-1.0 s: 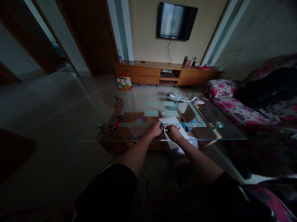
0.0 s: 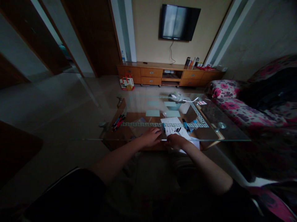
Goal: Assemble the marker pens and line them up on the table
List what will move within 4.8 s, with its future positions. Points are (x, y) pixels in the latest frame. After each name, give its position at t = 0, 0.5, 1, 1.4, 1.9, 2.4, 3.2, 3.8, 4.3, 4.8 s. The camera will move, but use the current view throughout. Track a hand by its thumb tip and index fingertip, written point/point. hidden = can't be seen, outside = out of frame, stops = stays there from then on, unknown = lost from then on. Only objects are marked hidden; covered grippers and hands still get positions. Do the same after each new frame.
blue marker pen barrel: (164, 129) (164, 129) (162, 130) (161, 132) (161, 132) (160, 129) (157, 124) stops
left hand: (159, 141)/(163, 134) (156, 144)/(161, 136) (158, 141)/(157, 143) (159, 142)/(158, 143) (158, 139)/(160, 137) (160, 134)/(160, 128) (158, 128)/(156, 125) (157, 130)/(156, 126) stops
right hand: (167, 144)/(169, 144) (165, 138)/(165, 132) (165, 139)/(162, 134) (164, 140)/(160, 135) (163, 138)/(161, 134) (162, 135)/(160, 130) (161, 134)/(155, 126) (167, 134)/(164, 128) (168, 134)/(166, 131) (169, 133)/(167, 130)

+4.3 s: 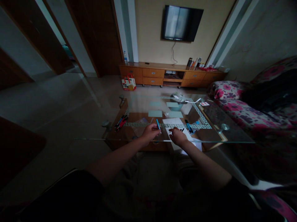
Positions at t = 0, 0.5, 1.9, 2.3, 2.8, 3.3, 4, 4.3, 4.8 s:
blue marker pen barrel: (158, 125) (159, 126) (160, 127) (160, 127) (164, 129) (164, 131) (163, 129) stops
left hand: (161, 131)/(161, 128) (162, 131)/(161, 128) (162, 132)/(162, 129) (162, 133)/(162, 130) (164, 137)/(165, 134) (165, 139)/(166, 135) (164, 136)/(164, 133) stops
right hand: (171, 135)/(169, 132) (172, 134)/(170, 131) (173, 134)/(174, 134) (170, 133)/(170, 134) (170, 124)/(170, 124) (169, 125)/(168, 125) (173, 123)/(171, 122) (172, 132)/(171, 129) (173, 136)/(172, 134)

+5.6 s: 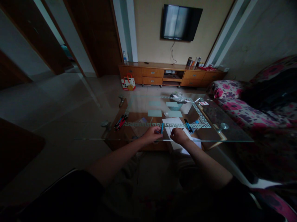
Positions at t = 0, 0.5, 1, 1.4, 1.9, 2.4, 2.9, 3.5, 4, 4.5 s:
thin white ink refill: hidden hidden (168, 128) (171, 121) (172, 121) (174, 121) (175, 122) (170, 124) stops
left hand: (163, 136)/(163, 133) (163, 136)/(163, 133) (163, 135)/(163, 132) (164, 136)/(164, 133) (164, 136)/(163, 133) (164, 135)/(163, 134) (166, 137)/(165, 136) (166, 138)/(165, 137) (167, 137)/(166, 138) (167, 136)/(167, 137)
right hand: (172, 135)/(172, 135) (172, 137)/(173, 136) (169, 133)/(171, 135) (169, 127)/(172, 129) (169, 126)/(171, 124) (171, 123)/(173, 124) (175, 120)/(176, 122) (171, 123)/(170, 123) stops

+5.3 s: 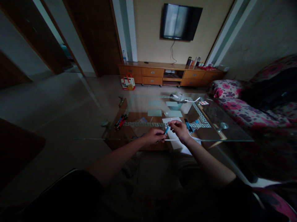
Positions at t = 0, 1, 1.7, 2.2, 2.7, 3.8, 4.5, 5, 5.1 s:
left hand: (168, 137)/(167, 137) (167, 138)/(164, 130) (165, 138)/(165, 126) stops
right hand: (169, 123)/(170, 125) (165, 128)/(164, 129) (164, 130)/(163, 131) (164, 130)/(163, 131) (168, 126)/(166, 127) (175, 131)/(173, 128) (176, 131)/(174, 128) (174, 129)/(172, 127) (174, 128)/(172, 126)

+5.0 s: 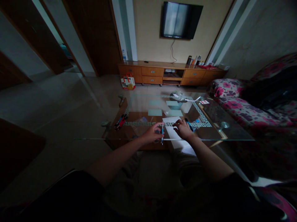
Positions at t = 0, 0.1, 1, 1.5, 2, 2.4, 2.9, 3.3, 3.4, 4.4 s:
right hand: (174, 128)/(173, 126) (174, 127)/(173, 125) (168, 129)/(166, 127) (167, 130)/(165, 128) (167, 131)/(164, 129) (166, 131)/(164, 129) (166, 131)/(166, 129) (168, 126)/(171, 125) (169, 125)/(172, 124) (168, 125)/(169, 123)

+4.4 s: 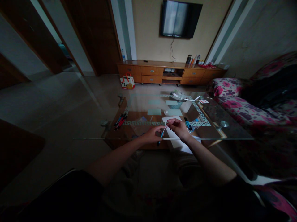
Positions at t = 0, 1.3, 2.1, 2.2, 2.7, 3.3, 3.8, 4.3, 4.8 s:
left hand: (162, 140)/(167, 128) (163, 140)/(167, 132) (163, 139)/(166, 132) (163, 139)/(166, 132) (164, 137)/(166, 132) (165, 137)/(166, 132) (163, 133)/(164, 128) stops
right hand: (168, 125)/(168, 122) (167, 126)/(167, 123) (167, 127)/(167, 123) (167, 127)/(167, 123) (166, 126)/(166, 128) (166, 126)/(165, 126) (184, 120)/(182, 120) (184, 129)/(180, 124) (184, 129)/(179, 125)

